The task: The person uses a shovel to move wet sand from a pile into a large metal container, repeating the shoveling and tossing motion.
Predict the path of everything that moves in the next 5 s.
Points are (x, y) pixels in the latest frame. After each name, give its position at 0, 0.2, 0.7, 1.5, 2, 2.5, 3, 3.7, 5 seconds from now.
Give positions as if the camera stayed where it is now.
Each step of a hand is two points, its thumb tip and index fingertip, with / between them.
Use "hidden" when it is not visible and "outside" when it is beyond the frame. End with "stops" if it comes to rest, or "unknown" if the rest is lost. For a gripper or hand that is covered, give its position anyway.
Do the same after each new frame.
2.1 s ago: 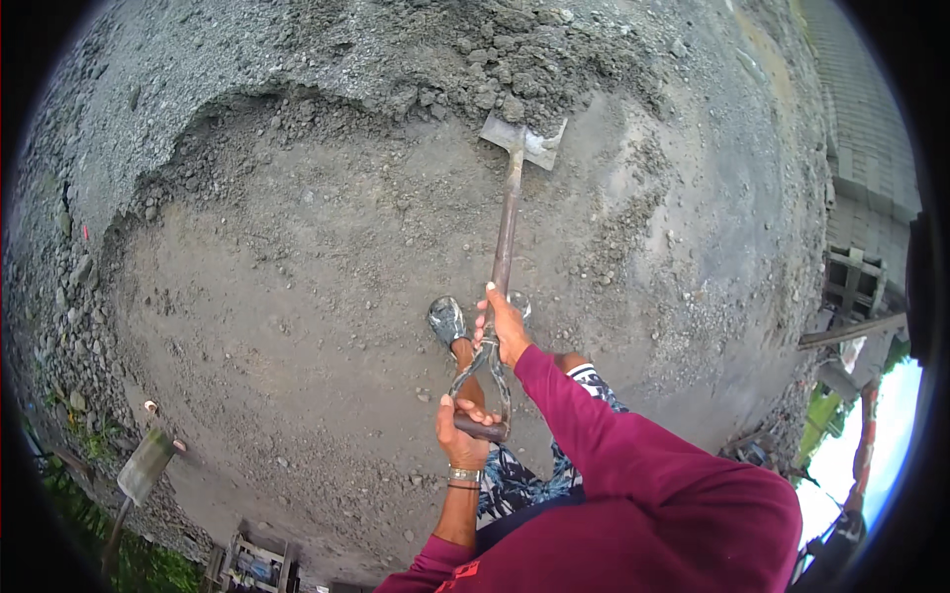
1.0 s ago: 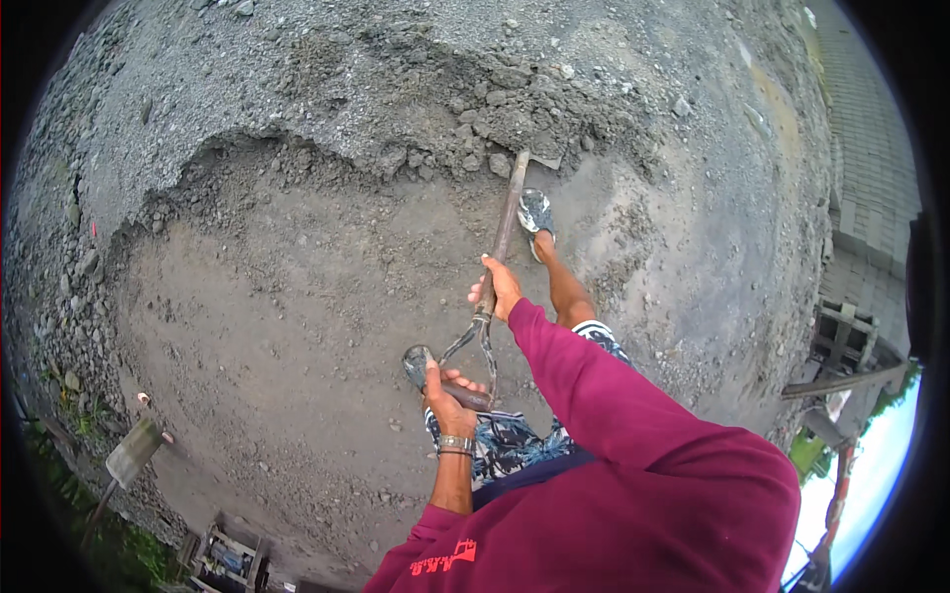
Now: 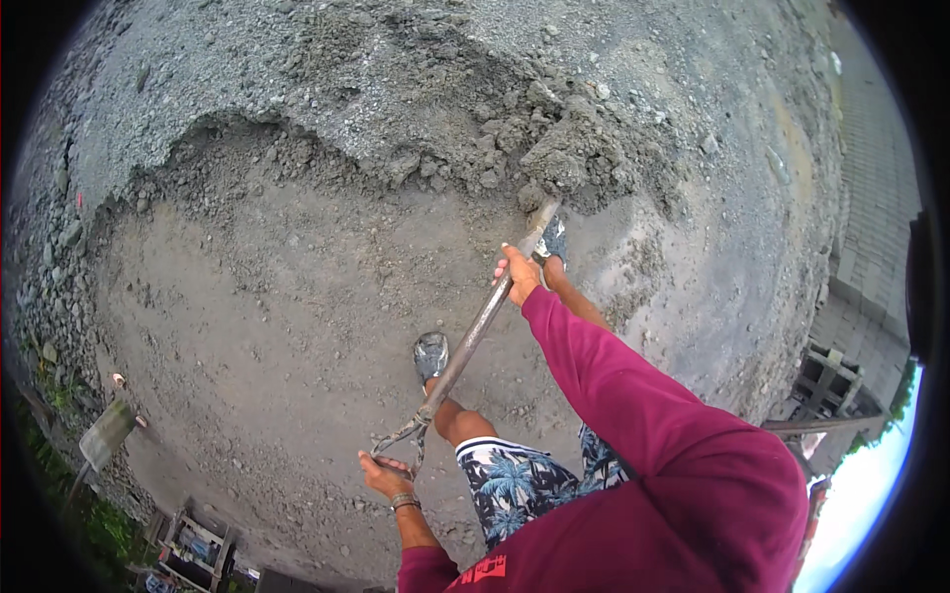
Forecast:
shovel with D-handle: (497, 296) (470, 349) (414, 481) outside (476, 517) (423, 376) (512, 348) (595, 190) (599, 320)
left hand: (357, 456)/(383, 464) (315, 491)/(341, 503) (219, 546)/(236, 554) outside (321, 568)/(329, 574) (314, 482)/(337, 497) (417, 449)/(436, 469) (516, 265)/(530, 296) (295, 427)/(316, 445)
right hand: (504, 244)/(505, 252) (487, 281)/(487, 288) (455, 430)/(443, 429) outside (489, 482)/(490, 477) (426, 336)/(433, 340) (486, 356)/(476, 361) (557, 199)/(545, 215) (643, 253)/(630, 258)

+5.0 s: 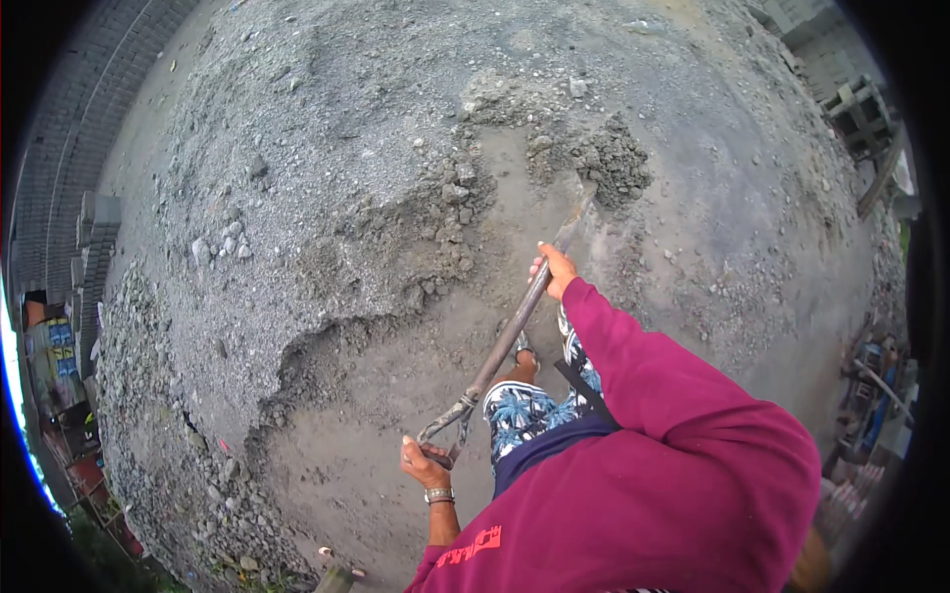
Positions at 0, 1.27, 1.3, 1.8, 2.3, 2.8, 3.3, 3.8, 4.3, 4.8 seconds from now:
shovel with D-handle: (525, 307) (613, 507) (608, 506) (458, 472) (435, 458) (448, 447) (419, 349) (440, 341) (451, 360) (478, 468)
left hand: (404, 439)/(421, 447) (535, 551)/(532, 560) (517, 560)/(517, 569) (437, 551)/(451, 557) (412, 526)/(425, 531) (424, 527)/(437, 534) (372, 410)/(383, 418) (389, 433)/(404, 440) (390, 461)/(405, 466) (374, 528)/(386, 535)
right hand: (542, 244)/(543, 251) (652, 462)/(648, 463) (639, 457)/(635, 458) (454, 447)/(461, 449) (435, 455)/(439, 463) (448, 456)/(453, 467) (420, 339)/(423, 345) (442, 307)/(449, 313) (454, 318)/(461, 319) (504, 420)/(506, 422)

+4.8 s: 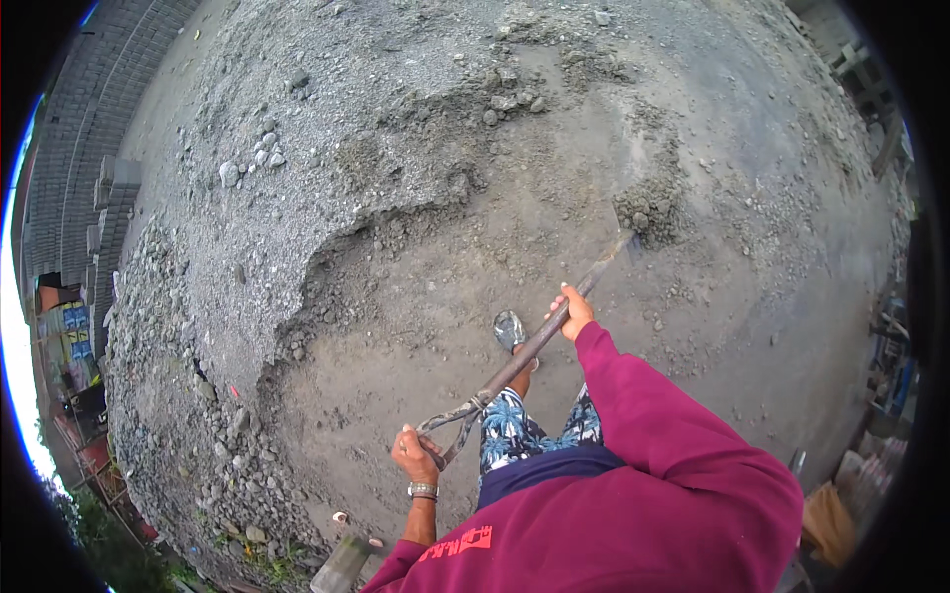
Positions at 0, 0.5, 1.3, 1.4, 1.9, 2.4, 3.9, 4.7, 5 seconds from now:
shovel with D-handle: (542, 335) (725, 484) (597, 387) (541, 357) (361, 191) (319, 132) (378, 130) (406, 119) (384, 159)
left hand: (407, 426)/(422, 439) (744, 495)/(734, 477) (501, 519)/(509, 529) (461, 509)/(473, 518) (317, 257)/(328, 270) (270, 145)/(281, 151) (314, 145)/(322, 155) (420, 158)/(438, 195) (420, 173)/(429, 188)
right hand: (565, 284)/(566, 291) (732, 477)/(725, 477) (599, 314)/(602, 317) (538, 296)/(543, 298) (371, 198)/(377, 206) (348, 150)/(352, 153) (375, 149)/(375, 154) (499, 145)/(449, 169) (386, 226)/(384, 222)

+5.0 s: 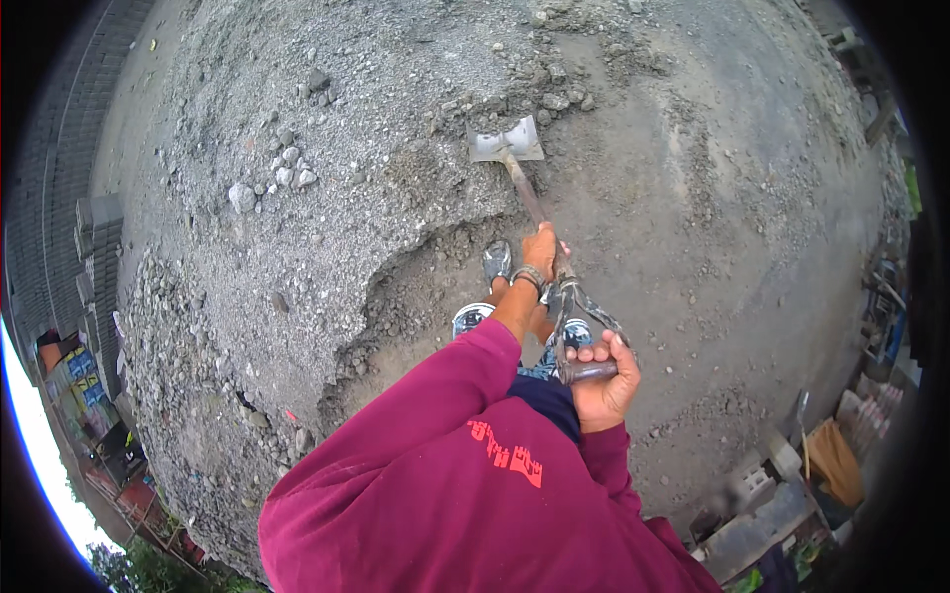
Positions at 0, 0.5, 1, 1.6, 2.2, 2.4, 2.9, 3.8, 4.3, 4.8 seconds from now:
shovel with D-handle: (542, 227) (506, 329) (492, 273) (513, 201) (512, 207) (519, 211) (514, 226) (533, 197) (524, 222) (536, 202)
left hand: (552, 224)/(557, 235) (523, 324)/(521, 329) (512, 264)/(510, 266) (522, 212)/(519, 213) (530, 206)/(529, 206) (528, 219)/(525, 219) (517, 232)/(516, 234) (537, 210)/(534, 210) (521, 238)/(519, 240) (535, 217)/(534, 219)
right hand: (626, 342)/(615, 333) (561, 466)/(550, 455) (580, 373)/(556, 366) (629, 301)/(614, 305) (621, 297)/(604, 298) (629, 310)/(608, 310) (586, 324)/(568, 324) (620, 296)/(603, 287) (581, 330)/(564, 327) (589, 297)/(574, 295)

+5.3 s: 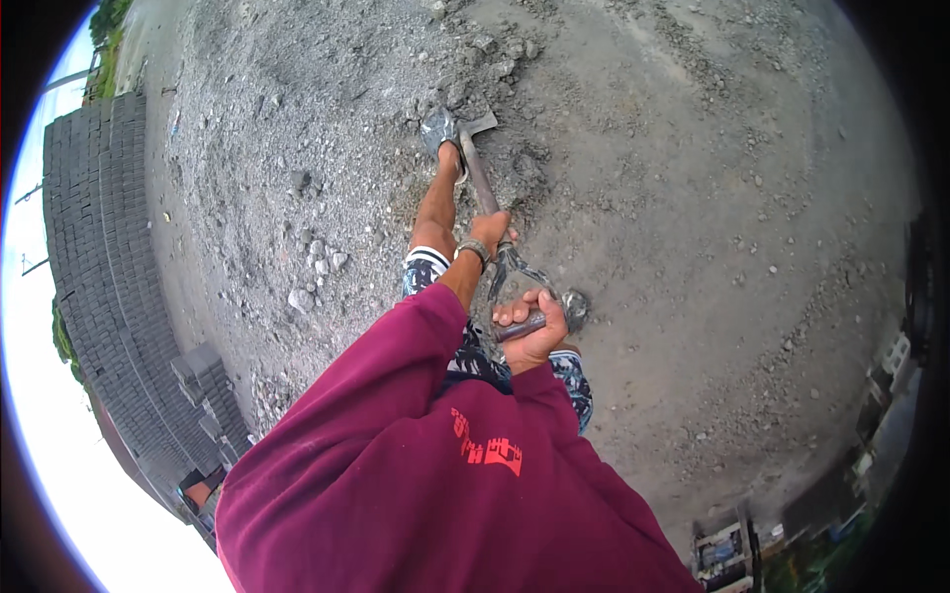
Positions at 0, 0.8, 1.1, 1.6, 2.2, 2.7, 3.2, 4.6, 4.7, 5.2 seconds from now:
shovel with D-handle: (490, 211) (516, 221) (530, 225) (510, 237) (721, 416) (616, 389) (542, 326) (490, 288) (508, 305) (522, 239)
left hand: (511, 217)/(512, 224) (544, 238)/(542, 244) (523, 223)/(519, 235) (516, 214)/(515, 220) (713, 430)/(715, 408) (620, 362)/(617, 367) (552, 298)/(551, 299) (502, 256)/(505, 258) (512, 263)/(513, 263) (527, 207)/(528, 206)
right hand: (553, 291)/(538, 297) (590, 299)/(580, 307) (593, 318)/(587, 323) (569, 360)/(566, 367) (583, 488)/(574, 487) (649, 516)/(640, 519) (665, 422)/(641, 429) (578, 389)/(556, 397) (596, 403)/(577, 411) (671, 305)/(650, 321)

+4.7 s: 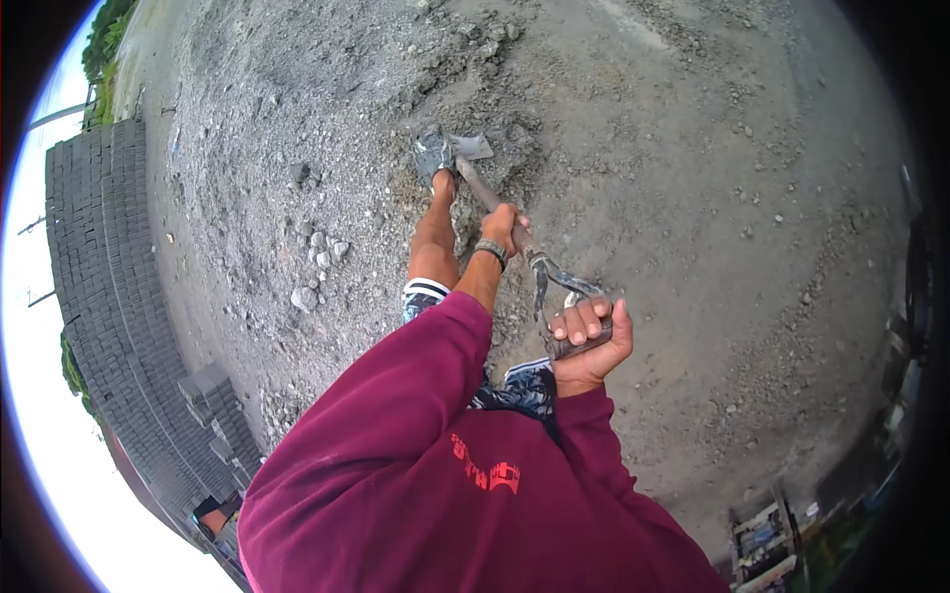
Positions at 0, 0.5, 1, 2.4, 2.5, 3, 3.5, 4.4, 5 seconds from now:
shovel with D-handle: (515, 233) (521, 148) (536, 239) (551, 199) (550, 211) (513, 126) (501, 167) (542, 240) (759, 410)
left hand: (516, 209)/(517, 211) (525, 146)/(525, 148) (535, 219)/(537, 221) (553, 196)/(550, 202) (545, 200)/(543, 207) (515, 127)/(515, 132) (510, 165)/(508, 172) (548, 212)/(543, 219) (782, 386)/(777, 365)
right hand: (626, 306)/(607, 316) (674, 128)/(658, 137) (643, 318)/(622, 328) (669, 274)/(649, 282) (653, 282)/(636, 288) (561, 176)/(555, 184) (533, 253)/(526, 258) (573, 378)/(567, 385) (648, 485)/(640, 485)

